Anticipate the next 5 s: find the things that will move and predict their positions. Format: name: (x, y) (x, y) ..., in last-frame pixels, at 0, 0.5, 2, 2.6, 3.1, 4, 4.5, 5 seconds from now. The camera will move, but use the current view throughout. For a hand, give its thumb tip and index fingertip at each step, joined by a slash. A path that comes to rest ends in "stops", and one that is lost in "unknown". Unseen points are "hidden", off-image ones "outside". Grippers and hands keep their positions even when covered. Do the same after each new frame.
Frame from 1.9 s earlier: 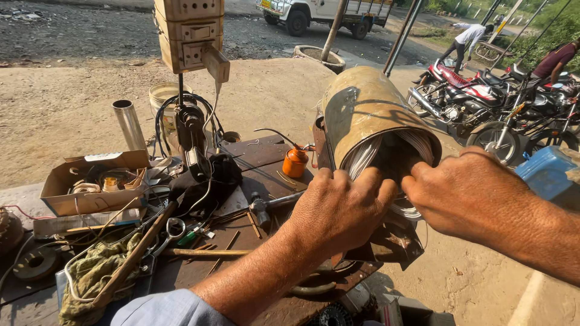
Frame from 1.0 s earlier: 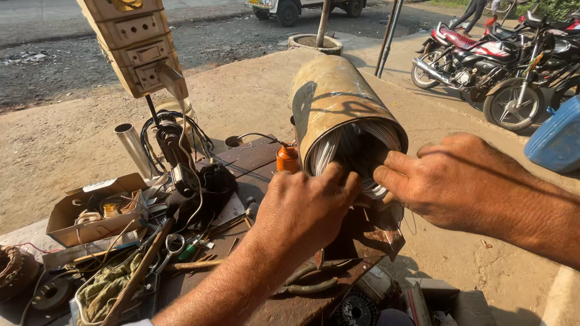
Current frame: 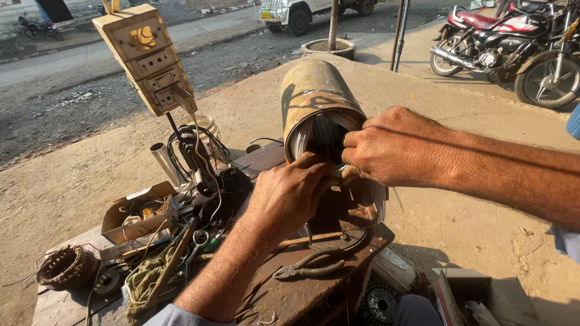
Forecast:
rusty metal swivel stand: (343, 206) (343, 206) (343, 206) (343, 206) (333, 206) (362, 197) (330, 200) (346, 167)
loose coil of white wire: (379, 195) (379, 195) (379, 195) (379, 195) (386, 202) (373, 188) (367, 182) (308, 209)
left hand: (331, 182)/(329, 171) (321, 182)/(327, 166) (338, 189)/(329, 171) (332, 193)/(317, 156) (332, 173)/(291, 126) (358, 176)/(285, 139) (305, 219)/(262, 162) (231, 146)/(208, 123)
right hand: (358, 175)/(353, 160) (364, 165)/(370, 167) (359, 173)/(350, 165) (357, 183)/(367, 149) (339, 157)/(361, 110) (362, 150)/(362, 110) (431, 184)/(443, 174) (512, 194)/(506, 201)

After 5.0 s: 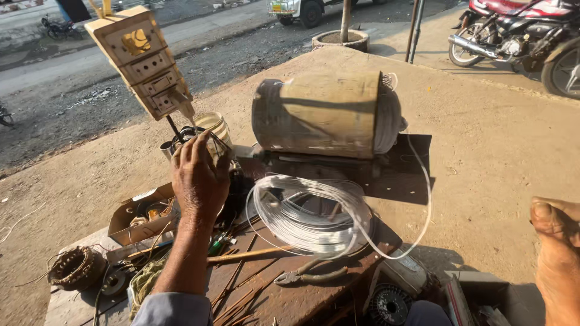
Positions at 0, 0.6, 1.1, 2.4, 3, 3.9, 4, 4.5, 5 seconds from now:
cylindrical motor stator with white windings: (324, 114) (337, 119) (331, 111) (352, 113) (357, 115) (346, 120) (344, 121) (333, 123) (325, 123)
rusty metal swivel stand: (349, 172) (351, 219) stops
loose coil of white wire: (308, 216) (282, 166) stops
left hand: (230, 151)/(205, 127) (305, 173)/(300, 151) (320, 188)/(334, 153) (323, 198)/(328, 171) (337, 182)/(331, 172) (343, 194)/(329, 179) (340, 194)/(325, 174) (330, 192)/(330, 174) (333, 201)/(339, 185)
right hand: (531, 204)/(524, 210) (393, 199)/(389, 184) (347, 180)/(350, 159) (350, 201)/(355, 188) (355, 195)/(352, 175) (361, 194)/(352, 176) (363, 192)/(350, 182) (370, 193)/(359, 175) (375, 191)/(362, 177)

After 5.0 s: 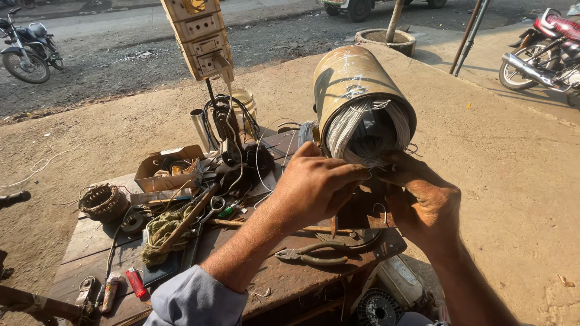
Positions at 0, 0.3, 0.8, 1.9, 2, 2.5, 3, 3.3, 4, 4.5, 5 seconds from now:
cylindrical motor stator with white windings: (362, 104) (361, 106) (361, 107) (370, 121) (370, 121) (367, 105) (375, 100) (371, 102) (366, 101) stops
rusty metal swivel stand: (362, 204) (362, 204) (362, 204) (362, 204) (362, 204) (392, 193) stops
loose coil of white wire: (306, 136) (306, 136) (306, 136) (306, 136) (306, 136) (326, 197) (317, 196) (321, 197) (326, 200) (325, 200) (324, 195)
pliers with olive handles: (311, 255) (311, 255) (311, 255) (311, 255) (311, 255) (311, 259) (449, 301) (454, 188) (423, 142) (412, 138) (423, 138)
left hand: (351, 187)/(360, 172) (346, 169)/(345, 161) (361, 205)/(363, 185) (368, 162)/(356, 126) (395, 150)/(383, 100) (395, 134)/(399, 74) (387, 170)/(386, 78) (396, 177)/(386, 73) (403, 171)/(390, 72) (396, 168)/(388, 76) (401, 166)/(389, 73)
right hand: (394, 185)/(384, 169) (391, 182)/(385, 168) (389, 189)/(387, 169) (315, 277)/(324, 261) (311, 278)/(318, 262) (314, 271)/(328, 265) (433, 323)/(428, 306) (487, 232)/(495, 218) (467, 159)/(479, 148) (454, 147)/(466, 151) (470, 146)/(485, 146)

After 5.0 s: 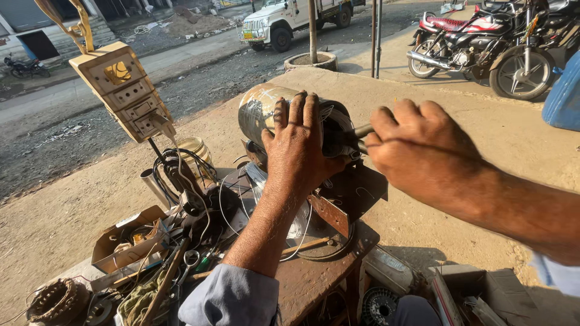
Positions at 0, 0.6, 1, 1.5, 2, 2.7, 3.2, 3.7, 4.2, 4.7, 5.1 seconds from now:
cylindrical motor stator with white windings: (295, 120) (295, 122) (297, 121) (314, 126) (323, 129) (295, 125) stops
rusty metal swivel stand: (346, 195) (346, 197) (335, 204) (351, 193) (351, 199) (329, 204) (326, 205) (328, 206) (323, 207) (317, 208) (319, 210)
loose coil of white wire: (292, 213) (298, 217) (295, 218) (294, 215) (290, 215) (274, 208) (275, 207) (279, 212) (273, 207) stops
pliers with olive handles: (353, 138) (368, 140) (518, 192) (336, 287) (359, 305) (337, 141) (335, 142) (336, 148) (334, 144) (333, 131) (366, 150)
translucent white insulation strip: hidden hidden (395, 188) (294, 257) (296, 238) (296, 238) (296, 238) (296, 238) (296, 238) hidden hidden
left hand: (346, 165)/(310, 93) (344, 168)/(310, 95) (351, 167)/(313, 94) (342, 143)/(322, 99) (321, 149)/(313, 102) (290, 171)/(298, 104) (291, 174)/(297, 103) (313, 185)/(313, 106) (287, 151)/(314, 106) (286, 150)/(313, 106) (288, 143)/(309, 107)
right hand: (389, 133)/(400, 130) (411, 138)/(418, 137) (501, 238)/(503, 229) (352, 301)/(357, 293) (381, 323)/(379, 313) (363, 146)/(372, 138) (360, 141)/(372, 143) (368, 141)/(384, 151) (374, 136)/(382, 141) (370, 121)/(384, 131) (386, 155)/(396, 150)

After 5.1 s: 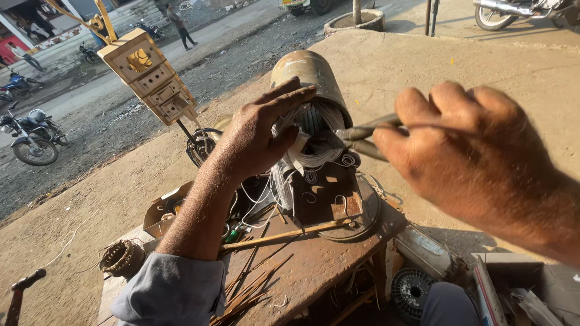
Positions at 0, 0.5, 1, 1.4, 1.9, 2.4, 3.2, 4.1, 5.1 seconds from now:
rusty metal swivel stand: (328, 195) (309, 212) stops
pliers with olive handles: (372, 136) (360, 226) (388, 290) (409, 299) (385, 288) (362, 278) (325, 260) (294, 258) (290, 253)
translucent white insulation strip: hidden hidden hidden hidden (299, 250) (312, 239) (307, 239) (297, 235) (297, 235)
translucent white insulation strip: (333, 139) (291, 176) (336, 251) (362, 256) (336, 261) (311, 253) (300, 255) (280, 255) (280, 255)
tied bundle of thin wooden sticks: (246, 294) (246, 294) (246, 294) (246, 294) (246, 294) (246, 294) (246, 294) outside outside
left hand: (294, 126)/(314, 87) (296, 114)/(309, 89) (206, 234)/(208, 227) (315, 212)/(306, 206) (278, 255)/(279, 242) (284, 246)/(286, 236) (286, 247)/(286, 234) outside (194, 317)/outside
right hand: (397, 140)/(409, 134) (409, 256)/(418, 235) (386, 306)/(397, 305) (406, 311)/(417, 308) (382, 288)/(389, 290) (369, 294)/(378, 303) (344, 275)/(344, 258) (317, 282)/(315, 269) (275, 291)/(272, 277)

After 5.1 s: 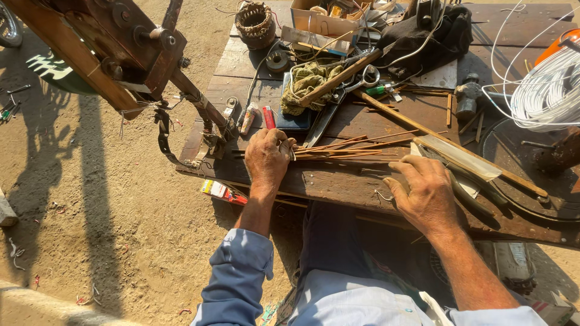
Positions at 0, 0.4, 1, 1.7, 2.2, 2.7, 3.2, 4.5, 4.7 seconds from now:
tied bundle of thin wooden sticks: (306, 153) (307, 152) (306, 150) (307, 151) (310, 157) (309, 156) (320, 159) stops
single thin wooden stick: hidden hidden hidden (334, 138) (339, 144) (344, 151) (423, 184) outside outside
left hand: (294, 139)/(283, 139) (299, 158)/(288, 145) (295, 158)/(294, 149) (294, 157)/(291, 150) (305, 176)/(300, 167) (305, 170)/(294, 148) (379, 168)/(385, 154) outside outside
right hand: (384, 183)/(391, 169) (345, 160)/(347, 141) (341, 153)/(346, 142) (353, 132)/(359, 134) (336, 149)/(337, 138) (367, 157)/(368, 151) (466, 207)/(461, 203) unknown

